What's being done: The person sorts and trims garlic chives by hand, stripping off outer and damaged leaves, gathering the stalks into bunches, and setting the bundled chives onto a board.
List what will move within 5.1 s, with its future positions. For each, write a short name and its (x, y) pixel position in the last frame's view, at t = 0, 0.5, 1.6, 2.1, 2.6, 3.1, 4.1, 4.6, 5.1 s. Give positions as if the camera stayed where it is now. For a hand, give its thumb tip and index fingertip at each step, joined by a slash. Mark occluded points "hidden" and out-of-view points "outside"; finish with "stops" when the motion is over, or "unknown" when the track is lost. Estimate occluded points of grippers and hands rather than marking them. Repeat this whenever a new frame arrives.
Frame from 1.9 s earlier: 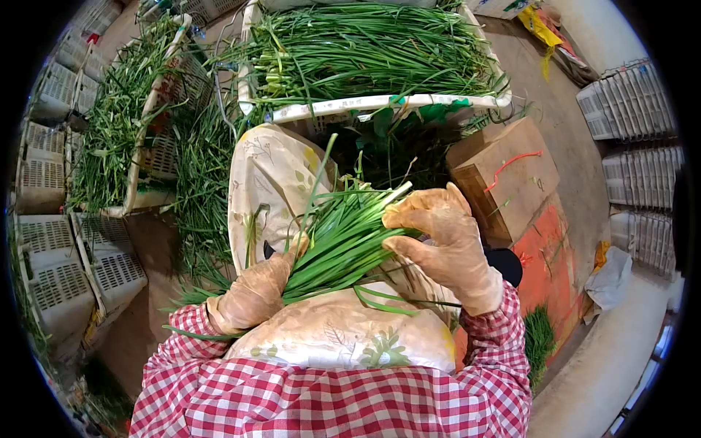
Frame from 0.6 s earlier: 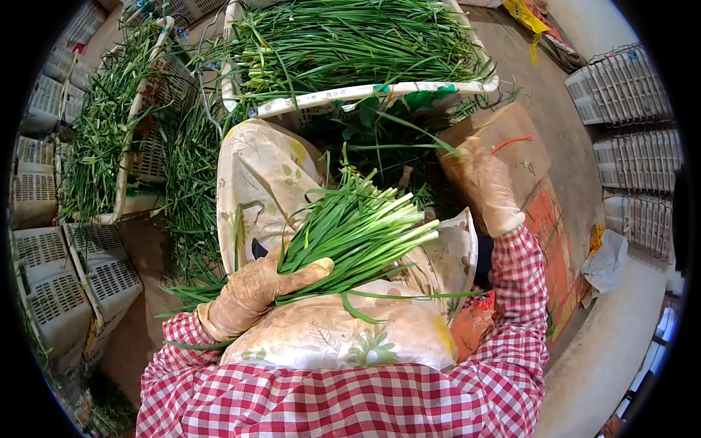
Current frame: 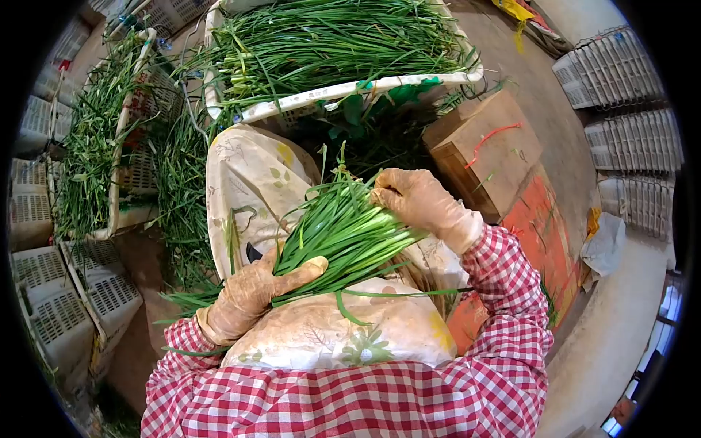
large bunch of garlic chives: (335, 239) (334, 233) (295, 223) (299, 220) (305, 224) (296, 223) (304, 230) (309, 232) (312, 231)
left hand: (304, 302)/(329, 271) (297, 294)/(325, 264) (240, 267)/(258, 249) (241, 277)/(246, 259) (257, 268)/(263, 256) (247, 267)/(254, 259) (255, 281)/(261, 270) (261, 281)/(267, 266) (263, 279)/(271, 261)
right hand: (375, 192)/(380, 185) (397, 213)/(412, 207) (325, 122)/(333, 133) (363, 83)/(349, 88) (325, 161)/(328, 150) (533, 65)/(524, 67) (377, 205)/(379, 214) (427, 188)/(430, 212) (398, 154)/(387, 132)

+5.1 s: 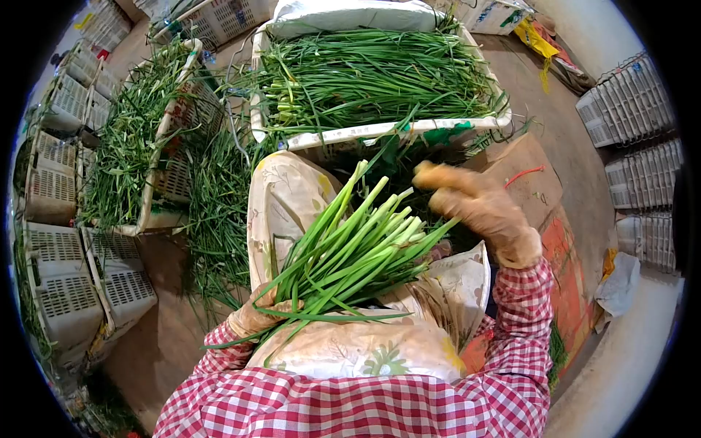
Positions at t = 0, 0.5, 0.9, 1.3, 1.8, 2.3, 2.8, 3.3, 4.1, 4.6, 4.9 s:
large bunch of garlic chives: (345, 261) (340, 253) (335, 251) (325, 254) (308, 251) (325, 250) (325, 261) (329, 263) (324, 274) (324, 254) (339, 261)
small bunch of garlic chives: hidden hidden hidden hidden hidden hidden hidden (334, 228) (331, 246) (468, 217) (387, 225)
left hand: (293, 300)/(302, 284) (287, 295)/(295, 277) (281, 292)/(289, 273) (275, 293)/(282, 273) (280, 294)/(287, 273) (282, 297)/(290, 273) (296, 307)/(311, 278) (282, 299)/(298, 293) (306, 256)/(324, 248) (285, 264)/(309, 270) (296, 272)/(320, 274)
right hand: (434, 201)/(425, 178) (489, 120)/(480, 131) (399, 181)/(377, 173) (574, 137)/(569, 120) (338, 241)/(348, 240) (456, 171)/(452, 160) (361, 178)/(330, 174) (365, 190)/(353, 175) (355, 212)/(349, 191) (580, 157)/(573, 140) (375, 171)/(375, 172)

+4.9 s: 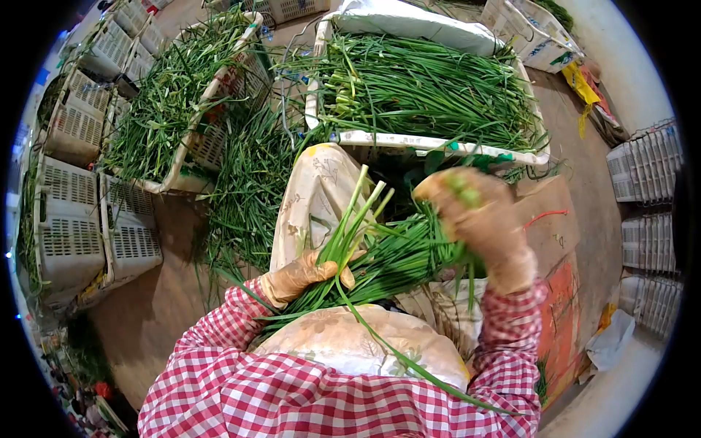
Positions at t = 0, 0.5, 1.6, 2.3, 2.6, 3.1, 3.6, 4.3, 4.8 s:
large bunch of garlic chives: (378, 263) (381, 268) (367, 238) (387, 228) (384, 236) (389, 240) (382, 248) (353, 232) (362, 237)
small bunch of garlic chives: (466, 241) (430, 259) (566, 177) (619, 258) (570, 238) (567, 247) stops
left hand: (335, 265)/(354, 272) (360, 279)/(375, 269) (333, 278)/(332, 261) (341, 262)/(341, 241) (332, 278)/(330, 252) (333, 273)/(335, 237) (322, 311)/(335, 276) (319, 298)/(327, 261) (339, 295)/(335, 268)
right hand: (442, 186)/(438, 186) (383, 203)/(374, 200) (652, 174)/(644, 160) (600, 176)/(607, 180) (537, 204)/(554, 194) (499, 237)/(456, 215) (508, 198)/(481, 168) (395, 253)/(416, 203) (429, 241)/(449, 211)

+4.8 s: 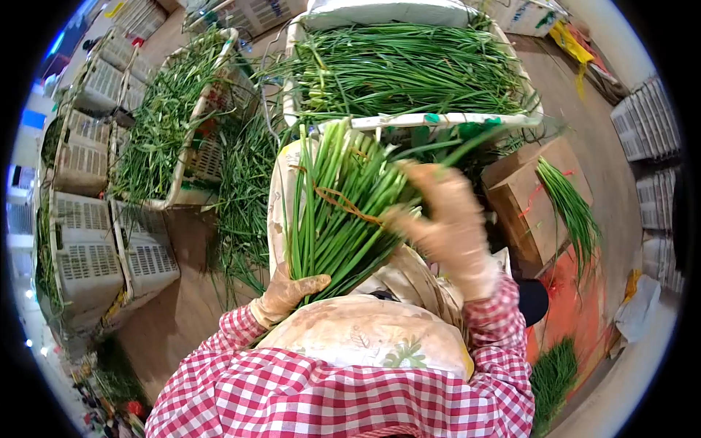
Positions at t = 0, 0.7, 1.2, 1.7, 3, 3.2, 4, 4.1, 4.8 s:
large bunch of garlic chives: (342, 219) (333, 226) (346, 223) (352, 226) (369, 243) (367, 236) (363, 241) (361, 241) (368, 246)
left hand: (324, 278)/(321, 253) (299, 275)/(306, 260) (323, 287)/(323, 260) (328, 286)/(328, 260) (331, 293)/(342, 286) (311, 290)/(322, 290) (311, 286)/(320, 275) (310, 287)/(317, 275) (315, 292)/(321, 288)
right hand: (397, 209)/(412, 175) (546, 208)/(556, 188) (384, 219)/(395, 205) (403, 222)/(435, 154) (412, 196)/(402, 199) (432, 193)/(432, 201) (501, 145)/(504, 149) (530, 158)/(530, 160) (450, 160)/(446, 162)

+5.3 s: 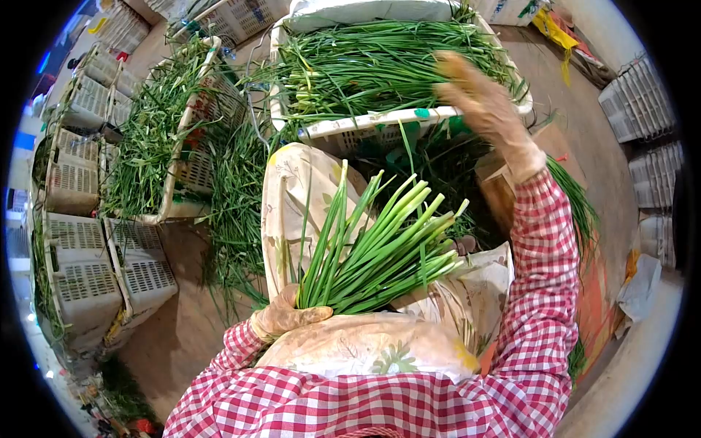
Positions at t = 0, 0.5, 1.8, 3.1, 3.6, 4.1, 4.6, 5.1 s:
large bunch of garlic chives: (367, 252) (364, 248) (342, 231) (346, 232) (327, 232) (333, 230) (338, 228) (354, 231)
left hand: (330, 312)/(335, 300) (303, 298)/(321, 268) (299, 274)/(317, 263) (299, 290)/(318, 261) (292, 281)/(309, 256) (297, 285)/(314, 260) (300, 288)/(316, 264) (303, 297)/(316, 271)
right hand: (440, 88)/(442, 56) (423, 207)/(418, 225) (491, 190)/(501, 185) (417, 197)/(411, 190) (493, 166)/(503, 164) (421, 231)/(418, 216) (436, 201)/(434, 186) (568, 154)/(558, 152)

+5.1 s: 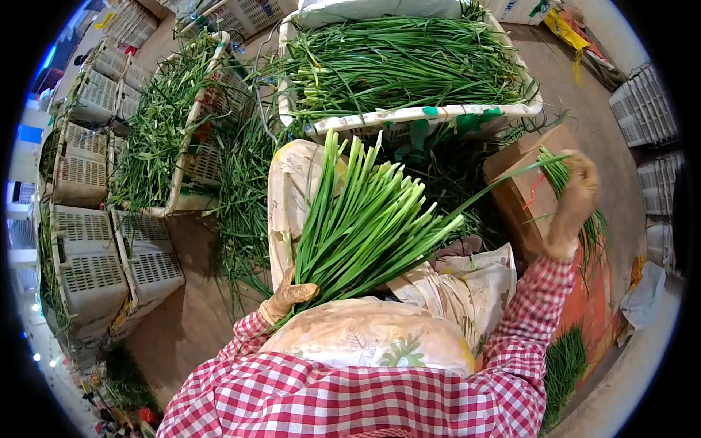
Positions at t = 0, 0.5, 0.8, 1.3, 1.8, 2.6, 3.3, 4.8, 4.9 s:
large bunch of garlic chives: (359, 228) (372, 236) (365, 230) (356, 224) (392, 204) (392, 230) (341, 219) (357, 236) (359, 236)
left hand: (307, 291)/(321, 266) (326, 299)/(338, 267) (316, 287)/(329, 268) (309, 269)/(318, 255) (364, 276)/(368, 241) (324, 248)/(352, 236) (315, 267)/(316, 235) (326, 279)/(333, 259) (326, 278)/(334, 253)
right hand: (576, 157)/(565, 155) (409, 165)/(396, 177) (537, 131)/(526, 122) (578, 196)/(571, 191) (448, 201)/(410, 176) (472, 148)/(426, 152) (387, 232)/(402, 194) (381, 219)/(386, 156) (378, 202)/(389, 157)

